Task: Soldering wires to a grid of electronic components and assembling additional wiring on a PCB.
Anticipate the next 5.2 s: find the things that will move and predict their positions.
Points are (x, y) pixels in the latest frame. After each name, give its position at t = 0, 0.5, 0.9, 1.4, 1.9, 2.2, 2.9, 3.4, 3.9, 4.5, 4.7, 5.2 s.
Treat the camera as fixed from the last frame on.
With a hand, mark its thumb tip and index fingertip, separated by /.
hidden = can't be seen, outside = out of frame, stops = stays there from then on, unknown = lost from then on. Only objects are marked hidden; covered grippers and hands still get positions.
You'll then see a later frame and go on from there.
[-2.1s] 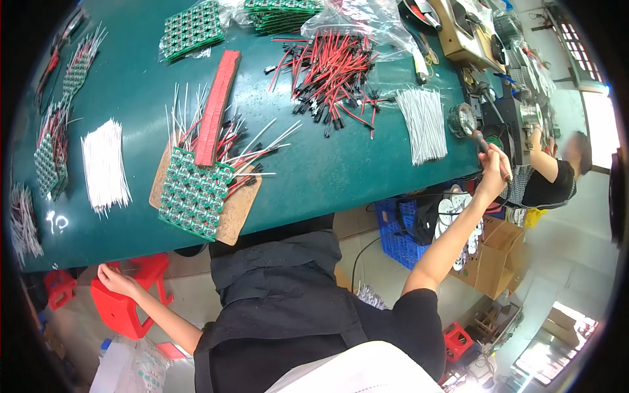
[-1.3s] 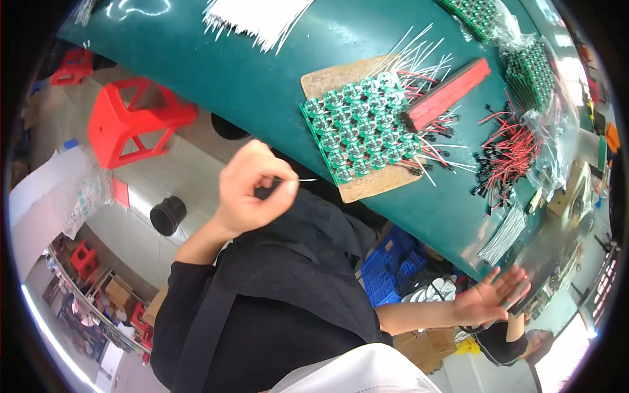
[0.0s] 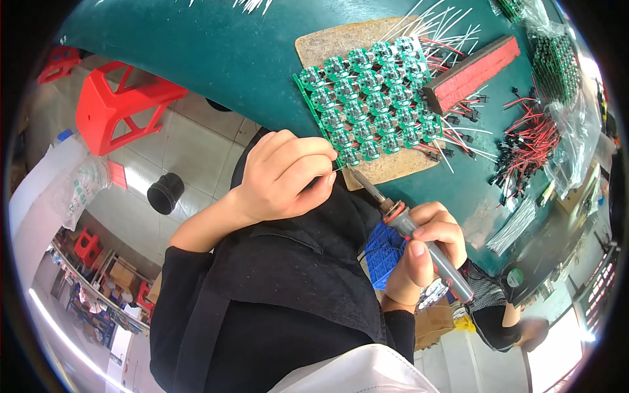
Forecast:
grey and red soldering iron: (419, 237) (427, 243) (437, 239) (432, 232) (428, 231) (445, 235) (463, 228) (466, 227) (456, 238) (470, 224) (468, 216) (504, 218)
thin solder wire: (338, 169) (332, 170) (344, 170) (354, 164) (357, 158) (368, 161) (392, 150) (381, 168) (401, 150) (407, 147) (408, 145) (93, 165)
left hand: (327, 168)/(324, 167) (324, 169)/(326, 163) (332, 170)/(338, 166) (338, 164)/(345, 160) (337, 161)/(344, 156) (349, 159)/(358, 155) (373, 150)/(385, 146) (363, 162)/(367, 155) (383, 147)/(398, 141) (384, 148)/(398, 145) (388, 144)/(399, 141) unknown
right hand: (410, 242)/(421, 231) (419, 254)/(429, 239) (432, 253)/(441, 239) (421, 235)/(430, 224) (420, 231)/(430, 224) (440, 238)/(450, 228) (459, 231)/(467, 221) (454, 229)/(463, 221) (451, 237)/(458, 226) (462, 227)/(470, 214) (459, 218)/(469, 204) (490, 253)/(500, 225)

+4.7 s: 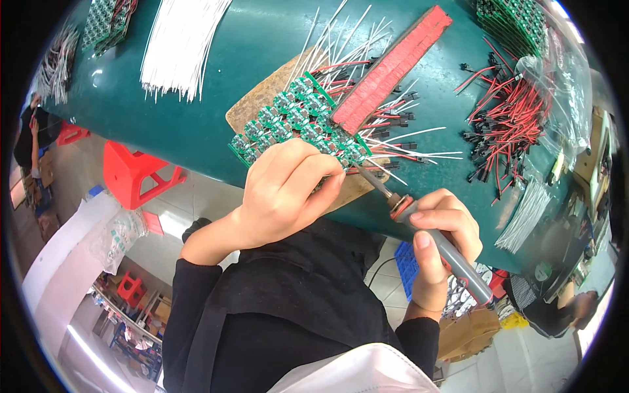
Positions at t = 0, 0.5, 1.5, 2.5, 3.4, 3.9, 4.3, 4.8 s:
grey and red soldering iron: (423, 228) (462, 224) (373, 248) (352, 267) (336, 274) (317, 271) (312, 284) (305, 277)
thin solder wire: (348, 171) (115, 233) (342, 149) (306, 168) (292, 182) (305, 189) (278, 200) (294, 196)
left hand: (332, 174)/(332, 172) (79, 338)/(79, 333) (324, 153)/(325, 149) (294, 171)/(291, 167) (284, 184)/(278, 180) (293, 192)/(292, 185) (274, 202)/(268, 199) (284, 193)/(281, 190)
right hand: (413, 232)/(420, 215) (446, 267)/(461, 232) (359, 231)/(377, 222) (345, 264)/(360, 254) (330, 271)/(343, 266) (312, 260)/(318, 259) (307, 272)/(312, 273) (301, 263)/(303, 262)

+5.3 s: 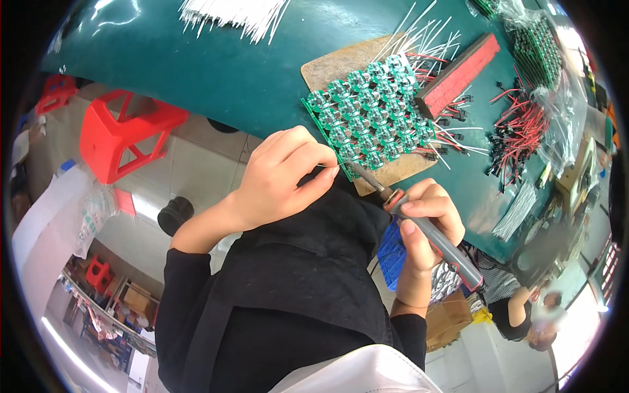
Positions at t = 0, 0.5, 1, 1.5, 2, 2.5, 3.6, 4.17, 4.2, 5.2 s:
grey and red soldering iron: (419, 222) (435, 222) (435, 212) (442, 205) (456, 198) (480, 191) (440, 206) (434, 219) (431, 220) (406, 230)
thin solder wire: (341, 165) (354, 158) (347, 146) (375, 145) (388, 138) (414, 131) (403, 115) (388, 121) (387, 123) (373, 133)
left hand: (329, 169)/(327, 166) (339, 161)/(341, 157) (345, 155)/(345, 146) (356, 151)/(363, 143) (375, 142)/(382, 136) (392, 133)/(411, 125) (388, 118)/(393, 110) (371, 121)/(381, 114) (369, 124)/(380, 119) (356, 131)/(365, 125)
right hand: (400, 222)/(409, 208) (419, 223)/(428, 208) (416, 216)/(424, 201) (429, 208)/(434, 193) (442, 202)/(449, 184) (467, 196)/(473, 181) (426, 197)/(447, 187) (418, 210)/(440, 200) (414, 212)/(436, 202) (390, 219)/(410, 211)

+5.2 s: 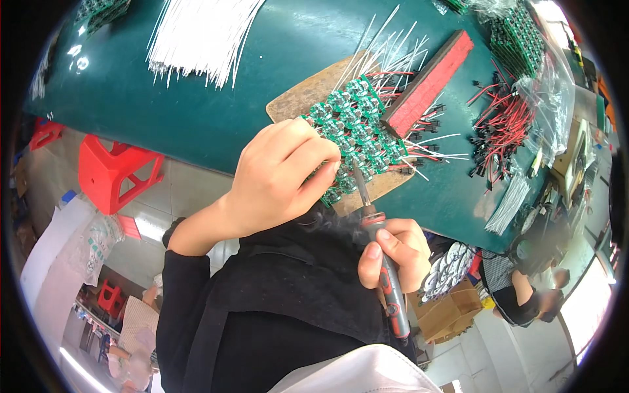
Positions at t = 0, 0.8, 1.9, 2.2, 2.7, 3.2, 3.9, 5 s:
grey and red soldering iron: (381, 250) (373, 257) (342, 266) (338, 264) (389, 230) (404, 227) (426, 216) (433, 198)
thin solder wire: (342, 160) (327, 166) (310, 180) (315, 181) (308, 180) (311, 177) (331, 162) (348, 149)
left hand: (327, 160)/(332, 156) (318, 170)/(318, 163) (301, 179)/(301, 175) (303, 178)/(304, 176) (298, 181)/(296, 182) (300, 180)/(297, 179) (316, 165)/(316, 162) (333, 154)/(339, 148)
right hand: (367, 239)/(382, 233) (363, 249)/(375, 243) (333, 254)/(339, 250) (331, 252)/(339, 250) (373, 232)/(377, 218) (392, 231)/(397, 219) (410, 217)/(414, 202) (414, 198)/(421, 183)

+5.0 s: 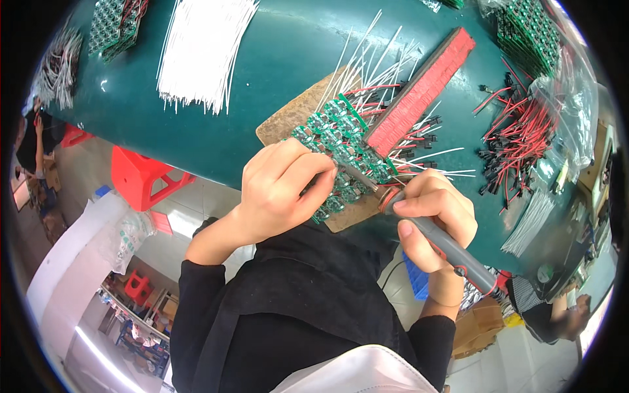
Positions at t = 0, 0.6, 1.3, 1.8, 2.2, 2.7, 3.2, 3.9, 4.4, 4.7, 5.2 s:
grey and red soldering iron: (419, 221) (422, 222) (436, 211) (452, 223) (390, 238) (379, 237) (363, 251) (353, 260) (357, 247) (357, 249) (343, 256)
thin solder wire: (338, 167) (330, 164) (354, 159) (101, 213) (344, 139) (352, 144) (332, 156) (313, 164) (332, 156) (330, 155) (316, 167)
left hand: (325, 172)/(326, 167) (321, 168)/(322, 160) (339, 161)/(342, 161) (42, 250)/(50, 251) (331, 136)/(332, 130) (338, 143)/(339, 138) (323, 155)/(321, 150) (302, 167)/(300, 161) (323, 157)/(318, 154) (321, 157)/(316, 152) (308, 171)/(306, 166)
right hand: (398, 220)/(404, 205) (403, 224)/(409, 209) (418, 211)/(423, 197) (435, 241)/(451, 209) (374, 220)/(394, 213) (363, 218)/(383, 211) (351, 230)/(367, 226) (343, 243)/(354, 239) (345, 226)/(358, 222) (346, 229)/(357, 225) (334, 236)/(344, 233)

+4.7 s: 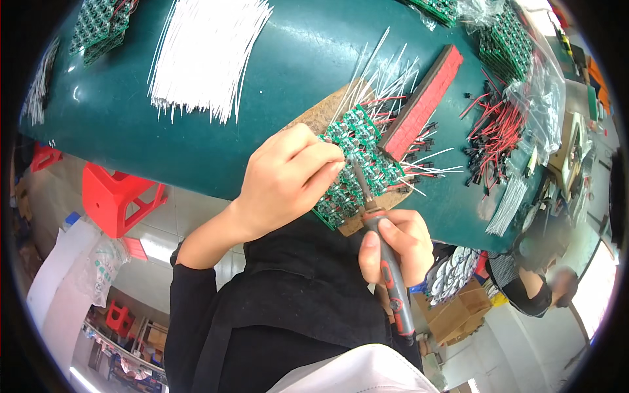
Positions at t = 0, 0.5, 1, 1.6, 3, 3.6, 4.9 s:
grey and red soldering iron: (383, 246) (369, 255) (373, 265) (350, 266) (392, 252) (379, 234) (406, 216)
thin solder wire: (346, 162) (331, 175) (309, 181) (322, 186) (287, 189) (301, 192) (326, 174)
left hand: (335, 164)/(334, 160) (321, 179)/(322, 174) (300, 181)/(300, 177) (310, 187)/(310, 183) (282, 190)/(277, 192) (294, 196)/(290, 196) (316, 180)/(316, 175)
right hand: (367, 230)/(384, 224) (354, 239)/(370, 233) (358, 253)/(375, 251) (337, 250)/(350, 244) (378, 256)/(392, 237) (362, 236)/(364, 219) (388, 219)/(392, 202)

